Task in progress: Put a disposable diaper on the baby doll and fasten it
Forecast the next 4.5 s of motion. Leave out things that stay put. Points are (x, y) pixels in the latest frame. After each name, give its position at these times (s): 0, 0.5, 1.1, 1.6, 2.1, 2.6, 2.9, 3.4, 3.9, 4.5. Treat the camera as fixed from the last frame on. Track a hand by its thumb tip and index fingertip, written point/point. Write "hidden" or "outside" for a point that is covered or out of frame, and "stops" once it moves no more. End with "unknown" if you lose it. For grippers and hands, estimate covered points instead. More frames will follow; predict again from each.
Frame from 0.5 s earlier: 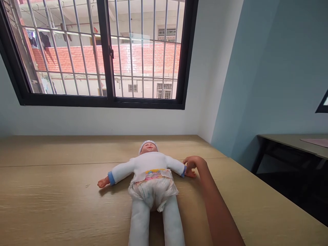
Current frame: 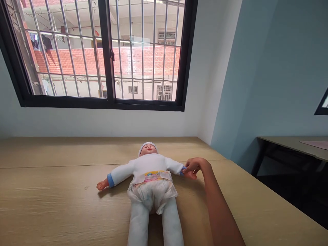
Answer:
baby doll: hidden (153, 172) (150, 176) (151, 185) stops
doll's white cap: (148, 145) (148, 145) (148, 145) (148, 145) (149, 150) stops

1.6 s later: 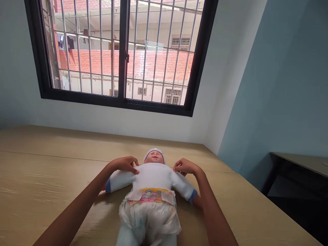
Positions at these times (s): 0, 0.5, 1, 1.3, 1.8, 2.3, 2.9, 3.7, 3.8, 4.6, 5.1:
left hand: (139, 174)/(138, 169) (151, 153)/(149, 154) (150, 152)/(148, 156) (150, 153)/(148, 155) (151, 154)/(150, 156) (154, 155)/(154, 155) (154, 150)/(152, 152) (150, 148)/(147, 155) (148, 147)/(145, 155) (149, 153)/(149, 154) (149, 154)/(146, 156)
right hand: (174, 171)/(175, 173) (169, 157)/(168, 158) (161, 154)/(159, 154) (163, 155)/(162, 158) (162, 156)/(163, 159) (160, 156)/(162, 156) (162, 152)/(162, 156) (163, 153)/(162, 157) (164, 152)/(163, 156) (163, 155)/(161, 154) (163, 156)/(161, 153)

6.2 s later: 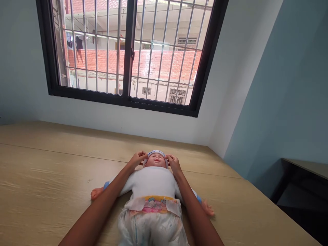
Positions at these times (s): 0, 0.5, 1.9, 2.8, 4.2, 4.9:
left hand: (149, 158)/(146, 158) (149, 158)/(146, 158) (148, 158)/(146, 158) (150, 157)/(148, 156) (151, 156)/(149, 155) (153, 153)/(152, 154)

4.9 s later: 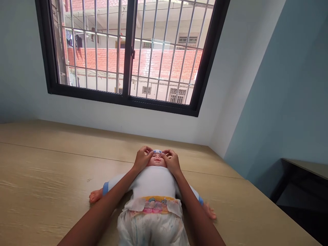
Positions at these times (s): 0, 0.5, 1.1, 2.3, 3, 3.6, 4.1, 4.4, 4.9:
left hand: (153, 153)/(153, 154) (155, 153)/(156, 153) (155, 153)/(154, 154) (154, 149)/(157, 152) (151, 151)/(153, 155) (149, 157)/(149, 157) (150, 154)/(148, 161) (149, 149)/(149, 157) (149, 146)/(148, 157)
right hand: (162, 154)/(162, 153) (160, 152)/(159, 152) (161, 154)/(160, 153) (163, 155)/(159, 152) (162, 155)/(161, 152) (164, 154)/(159, 157) (165, 155)/(162, 162) (166, 152)/(168, 162) (168, 152)/(167, 160)

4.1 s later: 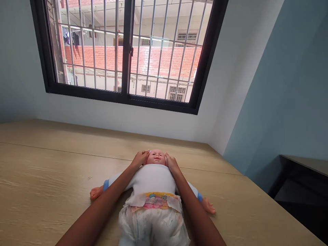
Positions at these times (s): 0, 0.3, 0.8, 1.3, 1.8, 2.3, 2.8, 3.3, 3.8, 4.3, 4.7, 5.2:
left hand: (150, 151)/(147, 158) (148, 146)/(148, 154) (148, 144)/(148, 154) (154, 152)/(151, 153) (150, 153)/(151, 152) (150, 155)/(150, 156) (149, 147)/(149, 154) (151, 151)/(151, 151) (150, 154)/(150, 156) (148, 148)/(149, 154) (147, 144)/(147, 153) (152, 149)/(152, 152)
right hand: (165, 152)/(161, 159) (166, 150)/(167, 159) (167, 150)/(167, 158) (165, 153)/(164, 153) (164, 153)/(163, 152) (165, 156)/(164, 161) (169, 150)/(166, 158) (166, 154)/(166, 153) (166, 158)/(166, 158) unknown

